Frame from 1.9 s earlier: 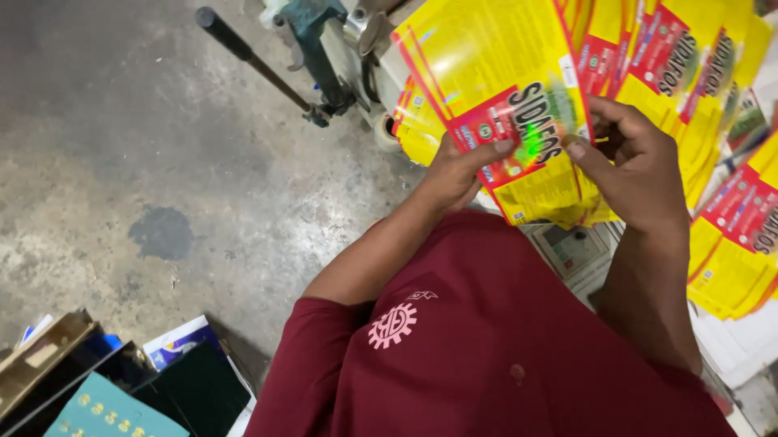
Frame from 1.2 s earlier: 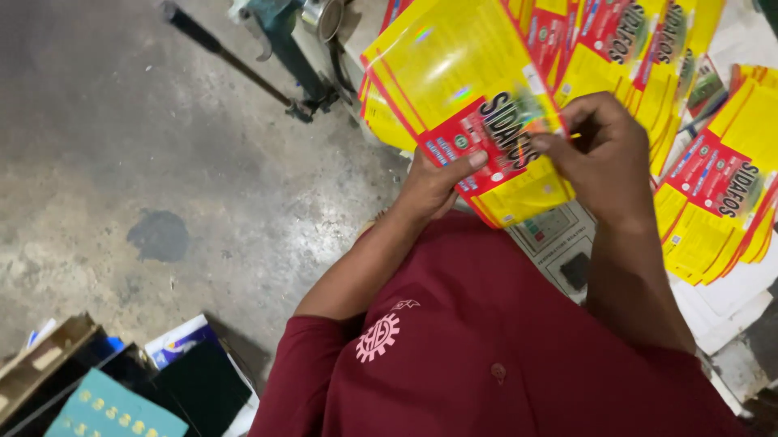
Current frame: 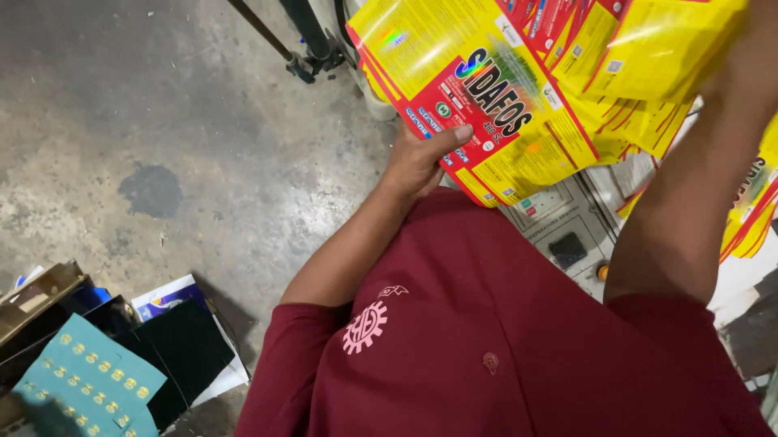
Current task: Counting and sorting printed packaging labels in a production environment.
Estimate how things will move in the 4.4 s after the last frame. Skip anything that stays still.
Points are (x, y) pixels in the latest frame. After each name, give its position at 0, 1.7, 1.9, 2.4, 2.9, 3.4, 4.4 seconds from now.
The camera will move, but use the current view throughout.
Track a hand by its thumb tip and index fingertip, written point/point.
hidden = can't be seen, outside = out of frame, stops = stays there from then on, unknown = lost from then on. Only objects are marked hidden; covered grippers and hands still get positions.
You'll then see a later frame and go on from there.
stack of yellow and red SIDAFOS labels: (468, 91) (463, 96) (461, 95) (455, 96) (438, 100) (454, 100) (453, 105)
yellow and red SIDAFOS label: hidden hidden hidden hidden (509, 81) (613, 45) hidden

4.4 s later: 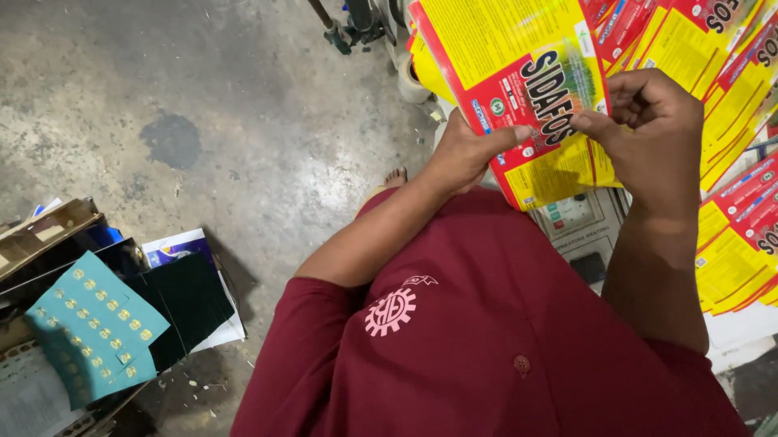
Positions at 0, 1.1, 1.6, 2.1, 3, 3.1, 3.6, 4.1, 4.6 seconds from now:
stack of yellow and red SIDAFOS labels: (515, 97) (526, 112) (537, 104) (542, 107) (520, 105) (525, 102) (529, 97) (522, 101) (519, 108)
yellow and red SIDAFOS label: hidden (587, 114) (759, 228) hidden hidden hidden hidden hidden hidden
yellow and red SIDAFOS label: hidden hidden hidden hidden (666, 78) (728, 73) hidden hidden hidden
left hand: (523, 132)/(525, 94) (516, 118)/(519, 88) (522, 125)/(527, 93) (529, 129)/(532, 96) (521, 136)/(524, 100) (521, 136)/(524, 100) (530, 138)/(530, 91) (524, 138)/(528, 95) (518, 140)/(523, 104)
right hand: (580, 119)/(605, 99) (632, 107)/(643, 99) (752, 194)/(760, 187) unknown

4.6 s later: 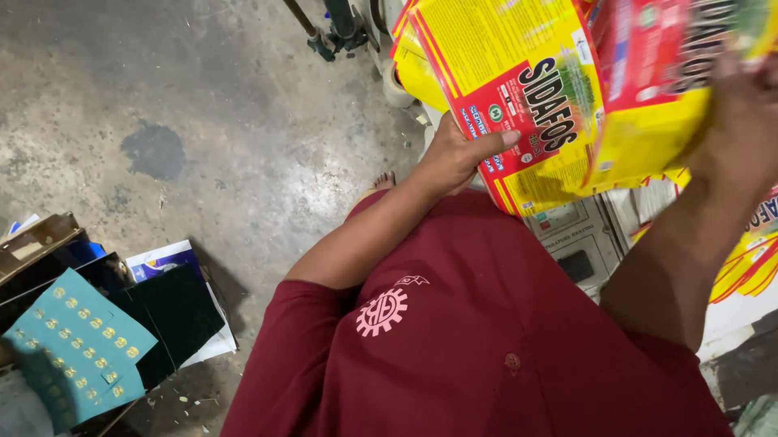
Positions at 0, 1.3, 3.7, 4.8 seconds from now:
left hand: (511, 138)/(515, 103) (510, 125)/(507, 84) (503, 132)/(503, 94) (510, 131)/(509, 92)
right hand: (718, 77)/(751, 49) (581, 106)/(595, 90) (640, 92)/(641, 81) (606, 84)/(631, 76)

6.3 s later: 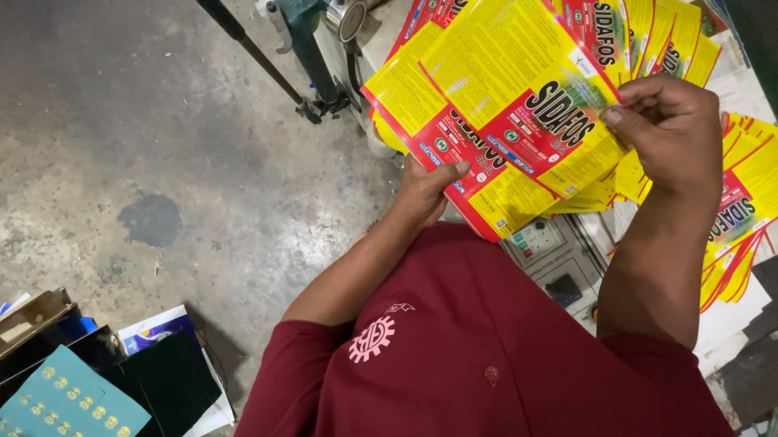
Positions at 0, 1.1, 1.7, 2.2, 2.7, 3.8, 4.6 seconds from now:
stack of yellow and red SIDAFOS labels: (456, 140) (470, 137) (460, 158) (476, 140) (484, 141) (461, 140) (465, 143)
left hand: (462, 166)/(458, 130) (471, 166)/(466, 130) (472, 170)/(472, 139) (476, 175)/(474, 146) (481, 175)/(477, 146) (464, 155)/(462, 124) (463, 172)/(465, 146)
right hand: (608, 113)/(618, 105) (637, 97)/(633, 82) (549, 117)/(555, 112) unknown

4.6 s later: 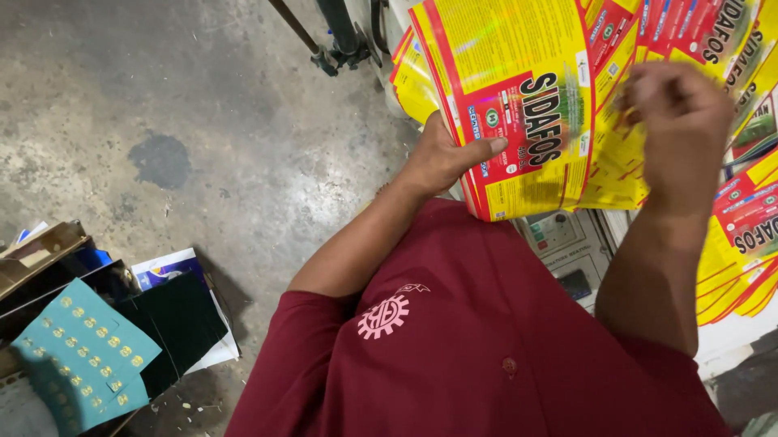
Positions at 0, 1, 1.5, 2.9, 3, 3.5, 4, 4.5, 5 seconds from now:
stack of yellow and red SIDAFOS labels: (504, 112) (515, 94) (517, 109) (504, 108) (506, 110) (514, 100) (507, 112) (510, 104) (488, 106)
yellow and red SIDAFOS label: hidden hidden hidden (655, 53) (628, 55) hidden hidden hidden hidden
left hand: (499, 145)/(503, 115) (503, 148)/(507, 117) (497, 122)/(497, 90) (489, 139)/(492, 105) (492, 141)/(494, 105) (489, 135)/(493, 100) (487, 137)/(491, 108) (492, 140)/(494, 105) (488, 134)/(489, 102)
right hand: (641, 81)/(636, 76) (600, 122)/(619, 108) (605, 100)/(619, 85) (634, 110)/(661, 96) (592, 116)/(618, 98) (588, 97)/(603, 87) (713, 83)/(714, 72) (578, 117)/(595, 115) (627, 98)/(645, 87)

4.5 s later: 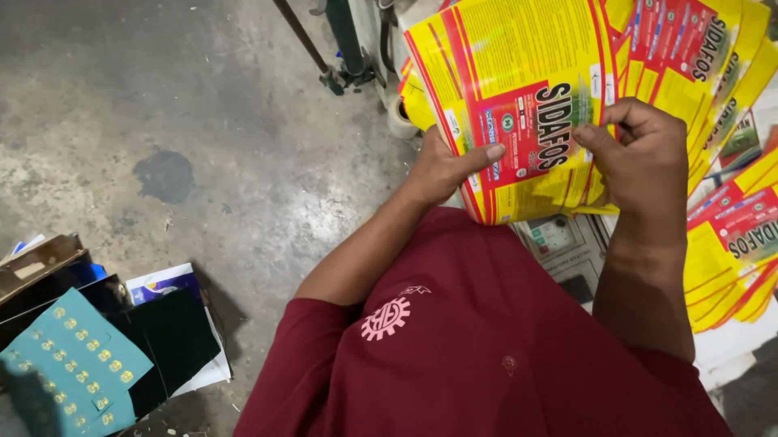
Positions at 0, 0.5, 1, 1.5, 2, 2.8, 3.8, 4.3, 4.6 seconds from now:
stack of yellow and red SIDAFOS labels: (513, 119) (493, 120) (500, 121) (495, 117) (504, 99) (501, 103) (509, 119) (511, 109) (515, 112)
left hand: (497, 152)/(499, 119) (493, 146)/(494, 117) (485, 143)/(489, 108) (488, 143)/(487, 109) (498, 153)/(500, 118) (488, 137)/(480, 105) (491, 132)/(489, 100) (499, 137)/(494, 101) (506, 143)/(504, 108)
right hand: (578, 131)/(595, 130) (625, 114)/(642, 104) unknown

